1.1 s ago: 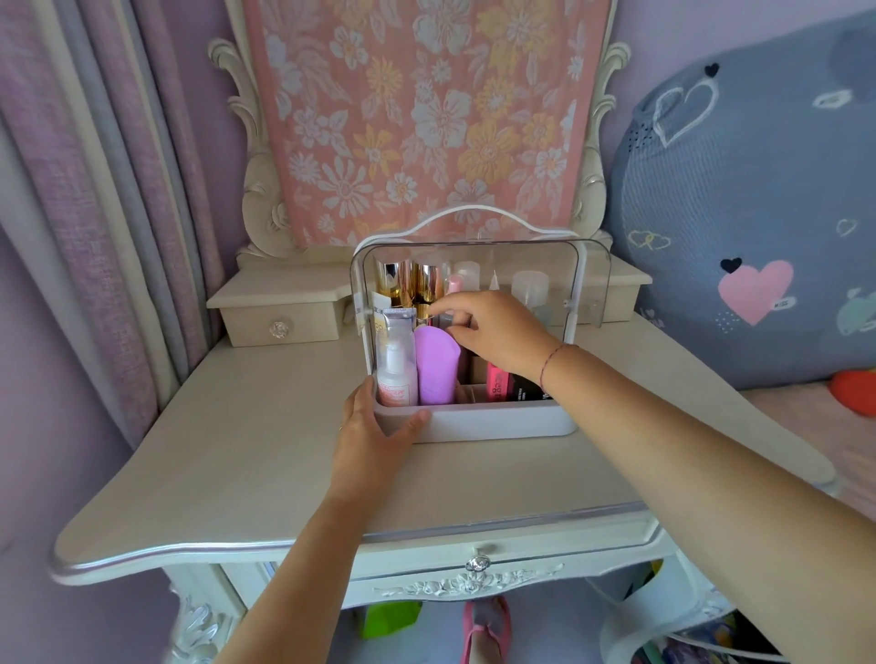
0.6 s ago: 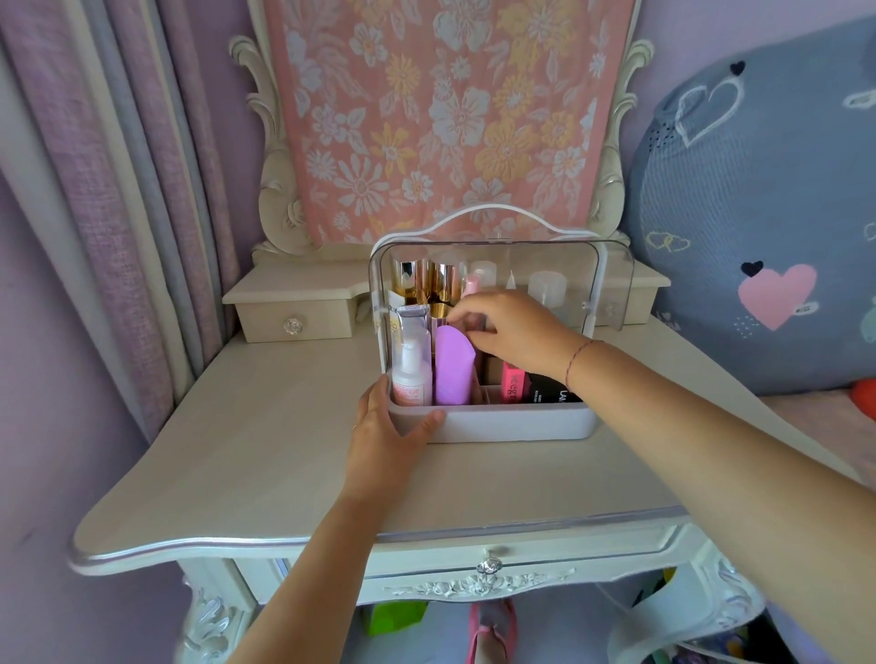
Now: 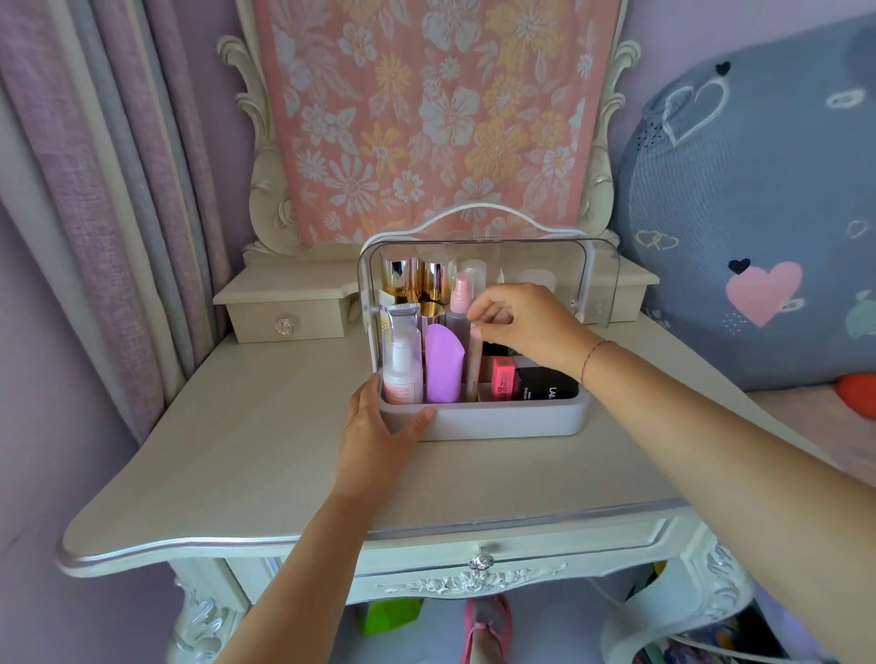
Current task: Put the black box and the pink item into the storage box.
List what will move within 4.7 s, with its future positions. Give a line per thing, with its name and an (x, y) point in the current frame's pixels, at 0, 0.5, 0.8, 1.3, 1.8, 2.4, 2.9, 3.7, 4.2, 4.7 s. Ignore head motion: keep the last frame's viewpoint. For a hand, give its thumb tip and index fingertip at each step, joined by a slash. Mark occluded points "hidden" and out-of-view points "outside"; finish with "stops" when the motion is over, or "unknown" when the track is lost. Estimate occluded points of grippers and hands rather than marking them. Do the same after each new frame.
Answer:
slim beige cosmetic tube: (474, 361) (468, 360) (470, 361) (490, 350) (503, 353) stops
purple silicone cosmetic item: (442, 363) (442, 363) (442, 363) (442, 363) (443, 365) (455, 362) (463, 361) stops
left hand: (429, 407)/(383, 368) (430, 408)/(383, 368) (429, 408)/(381, 369) (394, 308)/(376, 293) (446, 322)/(452, 315) (444, 307)/(452, 316) (456, 307)/(463, 310) (453, 309)/(458, 306) (357, 249)/(381, 280) (384, 375)/(374, 366)
right hand: (474, 330)/(470, 319) (468, 328)/(464, 315) (469, 330)/(459, 313) (483, 313)/(473, 298) (489, 328)/(476, 313) (497, 336)/(489, 318) (507, 337)/(500, 312) (544, 353)/(537, 318) (618, 254)/(609, 267) (578, 373)/(586, 345)

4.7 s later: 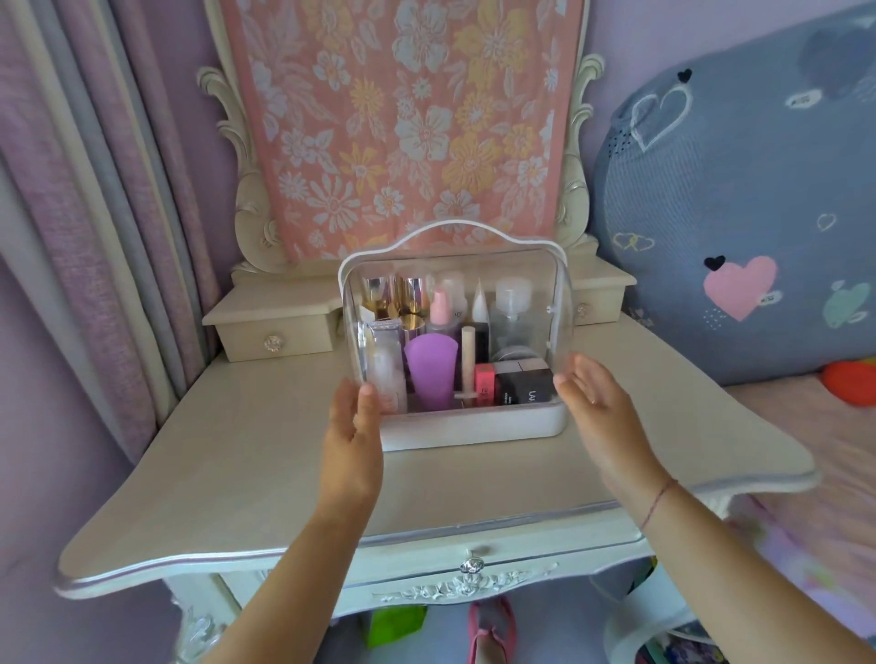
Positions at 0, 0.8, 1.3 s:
white storage box with clear lid: (458, 352) (433, 347) (326, 346)
left hand: (366, 387)/(358, 379) (374, 412)/(360, 387) (266, 412)/(257, 390)
right hand: (553, 376)/(562, 348) (505, 404)/(519, 350) (395, 399)/(407, 353)

